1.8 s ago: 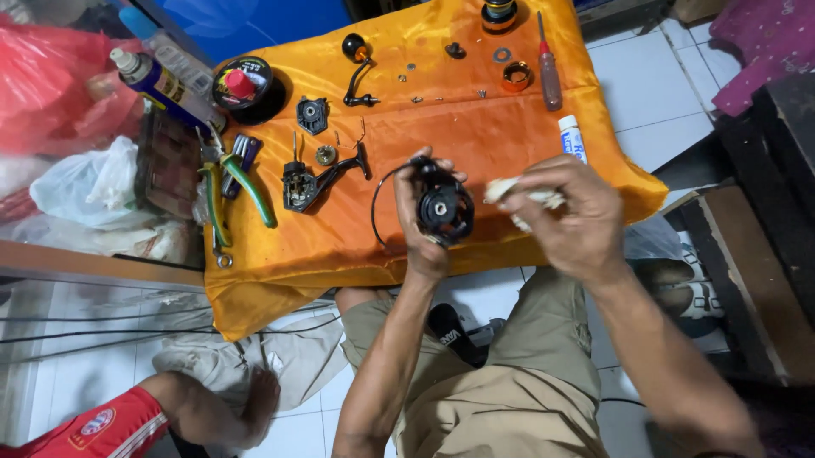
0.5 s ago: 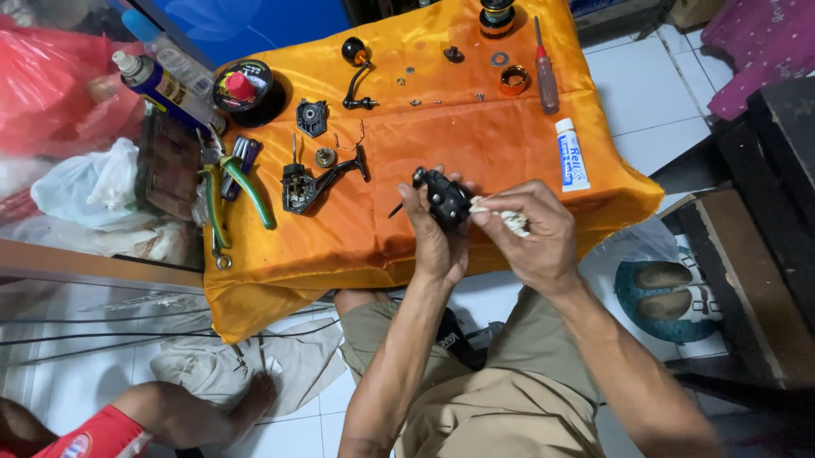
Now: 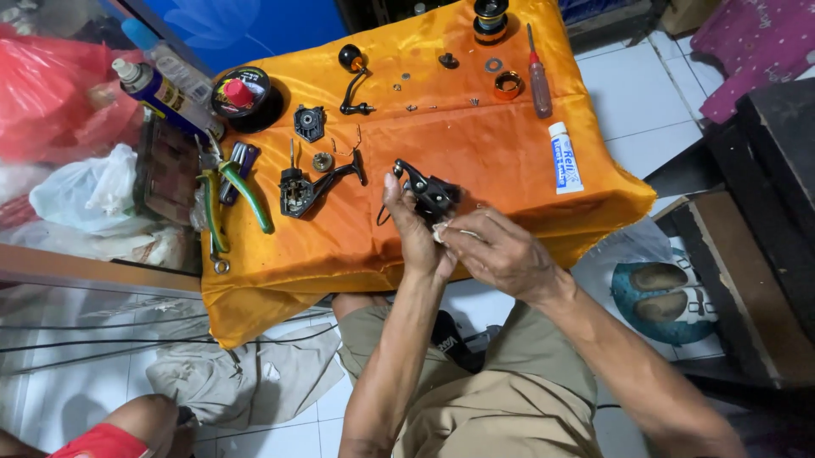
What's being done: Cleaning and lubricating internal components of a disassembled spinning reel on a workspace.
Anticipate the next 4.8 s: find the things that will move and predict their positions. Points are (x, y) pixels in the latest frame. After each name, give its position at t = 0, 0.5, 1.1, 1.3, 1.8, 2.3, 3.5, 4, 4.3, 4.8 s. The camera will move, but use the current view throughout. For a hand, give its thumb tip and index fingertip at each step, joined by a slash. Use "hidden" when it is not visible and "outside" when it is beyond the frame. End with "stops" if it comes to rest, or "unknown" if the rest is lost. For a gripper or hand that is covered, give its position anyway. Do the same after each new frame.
black reel rotor with wire bail: (430, 198) (435, 211) (432, 201) (442, 208) (437, 198) (440, 202) (428, 205) (426, 218) (430, 221) (433, 217)
crumpled white tissue: (446, 230) (436, 207) (438, 225) (446, 205) (446, 224) (485, 227) (448, 238) (463, 209) (457, 228) (485, 212)
left hand: (391, 177)/(433, 176) (417, 187)/(441, 187) (403, 182)/(440, 181) (425, 184)/(449, 181) (409, 181)/(444, 177) (387, 179)/(449, 173) (366, 200)/(443, 166) (361, 217)/(441, 168) (367, 216)/(456, 167) (365, 205)/(458, 169)
right hand: (451, 239)/(438, 236) (447, 203)/(432, 198) (445, 225)/(436, 223) (453, 209)/(441, 205) (454, 221)/(441, 218) (490, 225)/(484, 222) (449, 251)/(438, 243) (472, 210)/(460, 205) (467, 232)/(452, 224) (472, 218)/(474, 198)

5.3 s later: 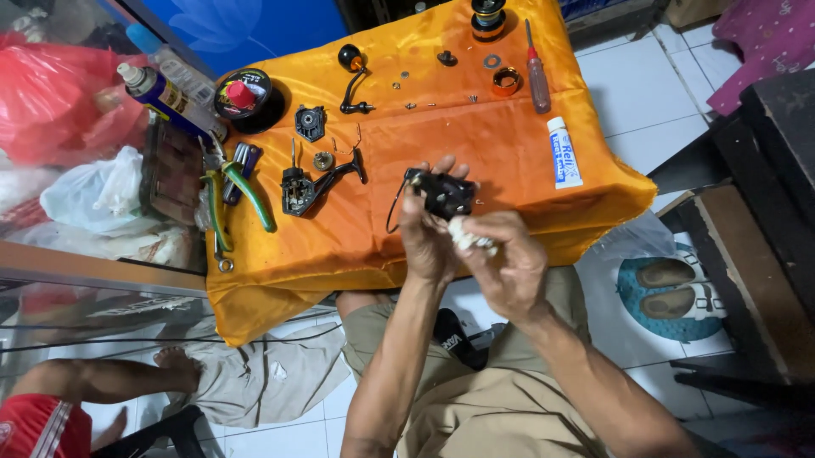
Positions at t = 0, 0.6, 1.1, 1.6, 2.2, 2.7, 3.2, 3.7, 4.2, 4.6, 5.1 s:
black reel rotor with wire bail: (444, 195) (469, 200) (458, 209) (449, 205) (449, 200) (452, 189) (439, 202) (446, 225) (457, 228) (464, 227) (465, 223)
crumpled white tissue: (467, 235) (515, 169) (488, 178) (488, 222) (489, 220) (493, 221) (488, 229) (494, 222) (489, 229) (494, 235) (500, 241)
left hand: (409, 200)/(429, 165) (410, 206)/(444, 170) (406, 216)/(442, 157) (413, 215)/(428, 153) (432, 220)/(411, 149) (451, 199)/(421, 144) (475, 238)/(381, 157) (501, 252)/(352, 202) (506, 245)/(384, 189) (510, 244)/(407, 192) (508, 250)/(426, 195)
right hand: (458, 245)/(463, 226) (521, 180)/(520, 161) (487, 184)/(488, 165) (471, 227)/(470, 210) (473, 219)/(470, 209) (473, 216)/(466, 200) (468, 226)/(465, 217) (482, 222)/(477, 207) (485, 230)/(475, 225) (479, 229)/(481, 232) (479, 235)/(477, 238)

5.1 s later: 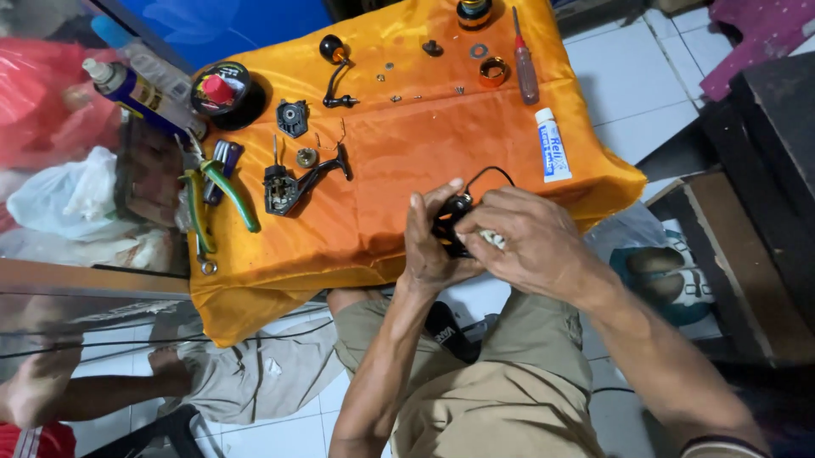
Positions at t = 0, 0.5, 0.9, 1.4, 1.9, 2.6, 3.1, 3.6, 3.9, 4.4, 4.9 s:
black reel rotor with wire bail: (453, 220) (439, 220) (420, 220) (429, 226) (376, 215) (392, 199) (421, 190) (415, 178) (419, 186) (489, 187) (438, 193)
crumpled white tissue: (489, 238) (474, 225) (536, 189) (476, 249) (494, 229) (467, 240) (468, 229) (464, 242) (463, 270) (493, 250) (492, 223)
left hand: (498, 247)/(412, 193) (487, 232)/(390, 188) (479, 236)/(357, 188) (476, 275)/(378, 174) (348, 252)/(353, 161) (335, 205)/(415, 155) (395, 195)/(419, 152) (386, 183)/(422, 157) (382, 187)/(419, 162) (474, 203)/(477, 189) (443, 207)/(426, 175)
right hand: (467, 232)/(466, 236) (454, 219)/(451, 222) (545, 182)/(536, 162) (462, 228)/(446, 221) (469, 233)/(481, 180) (429, 244)/(432, 201) (431, 225)/(449, 160) (434, 238)/(444, 190) (434, 271)/(423, 245) (477, 249)/(484, 240) (476, 214)/(476, 214)

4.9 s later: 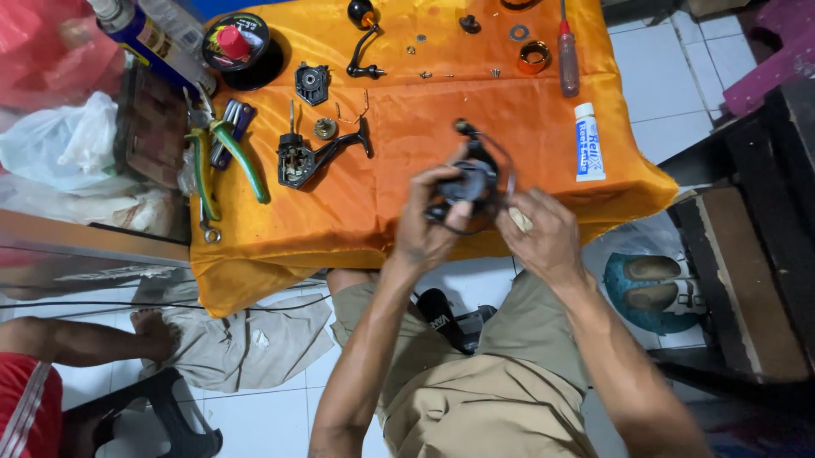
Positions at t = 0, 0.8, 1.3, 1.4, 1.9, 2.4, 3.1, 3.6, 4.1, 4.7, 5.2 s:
black reel rotor with wire bail: (471, 183) (425, 184) (439, 179) stops
crumpled white tissue: (520, 220) (522, 188) (523, 166) (548, 159) (481, 183) (489, 177) (470, 177) hidden hidden hidden hidden
left hand: (474, 199)/(460, 163) (439, 201)/(376, 153) (449, 197)/(393, 148) (455, 196)/(404, 144) (455, 200)/(407, 140) (455, 199)/(411, 138) (456, 198)/(418, 139) stops
right hand: (504, 209)/(503, 209) (453, 185)/(458, 178) (496, 163)/(487, 147) (503, 155)/(499, 141) (468, 179)/(457, 177) (458, 180)/(446, 177) (460, 177)/(451, 179) (454, 181)/(457, 183) (470, 181)/(467, 181) (449, 192)/(473, 186) (458, 190)/(474, 189)

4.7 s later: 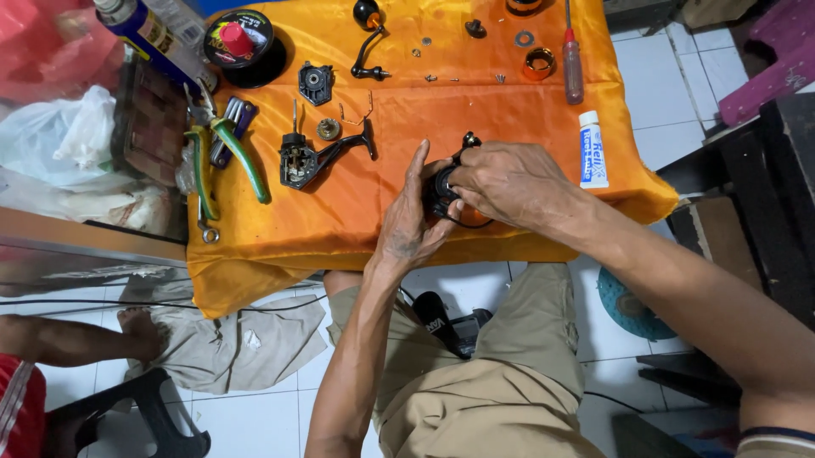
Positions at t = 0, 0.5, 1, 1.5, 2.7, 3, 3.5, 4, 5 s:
black reel rotor with wire bail: (444, 187) (445, 186) (450, 185) (446, 184) (450, 196) (459, 204) (448, 219) (464, 221) (464, 219)
crumpled white tissue: hidden hidden hidden hidden (553, 189) (493, 237) (486, 252) (497, 236) (490, 213)
small silver rotor ring: hidden hidden (453, 190) hidden (450, 193) (459, 201) (448, 218) (464, 217) hidden
left hand: (458, 203)/(423, 142) (458, 204)/(423, 142) (459, 204)/(424, 141) (457, 203)/(424, 141) (459, 212)/(402, 151) (469, 225)/(394, 157) (481, 231)/(438, 175) (493, 235)/(462, 178) (494, 221)/(457, 170)
right hand: (452, 195)/(477, 190) (461, 193)/(478, 192) (463, 203)/(488, 197) (456, 198)/(479, 193) (537, 185)/(532, 161) (483, 200)/(467, 202) (475, 211)/(473, 225) (493, 253)/(501, 217) (498, 218)/(494, 203)

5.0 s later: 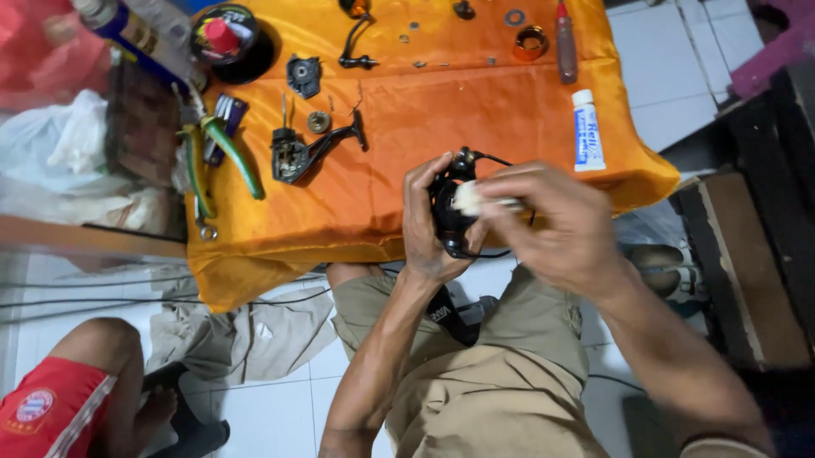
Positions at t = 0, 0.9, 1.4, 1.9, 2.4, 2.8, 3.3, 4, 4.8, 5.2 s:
black reel rotor with wire bail: (453, 206) (449, 200) (417, 160) (447, 168) (449, 175) (456, 184) (433, 166) (438, 147) (446, 136) (436, 134)
crumpled white tissue: (476, 200) (494, 225) (499, 224) (468, 191) (454, 188) (476, 210) (510, 232) (534, 243) (556, 207) (569, 184)
white and blue grease tube: (587, 131) (587, 131) (587, 131) (587, 131) (587, 131) (587, 131) (587, 131) (587, 131) (582, 127) (538, 171)
small silver rotor ring: hidden (448, 200) hidden hidden hidden hidden hidden hidden (446, 135) (435, 133)
left hand: (484, 207)/(444, 157) (476, 215)/(429, 193) (378, 160)/(422, 144) (413, 171)/(455, 156) (423, 185)/(436, 194) (444, 198)/(437, 196) (442, 169)/(429, 164) (461, 161)/(442, 152) (474, 153)/(426, 111) (420, 197)/(393, 146)
right hand: (485, 204)/(480, 189) (494, 220)/(492, 197) (508, 225)/(502, 203) (471, 197)/(479, 180) (459, 186)/(474, 177) (463, 187)/(486, 174) (514, 225)/(508, 201) (548, 211)/(528, 217) (555, 141)/(587, 106) (513, 192)/(525, 158)

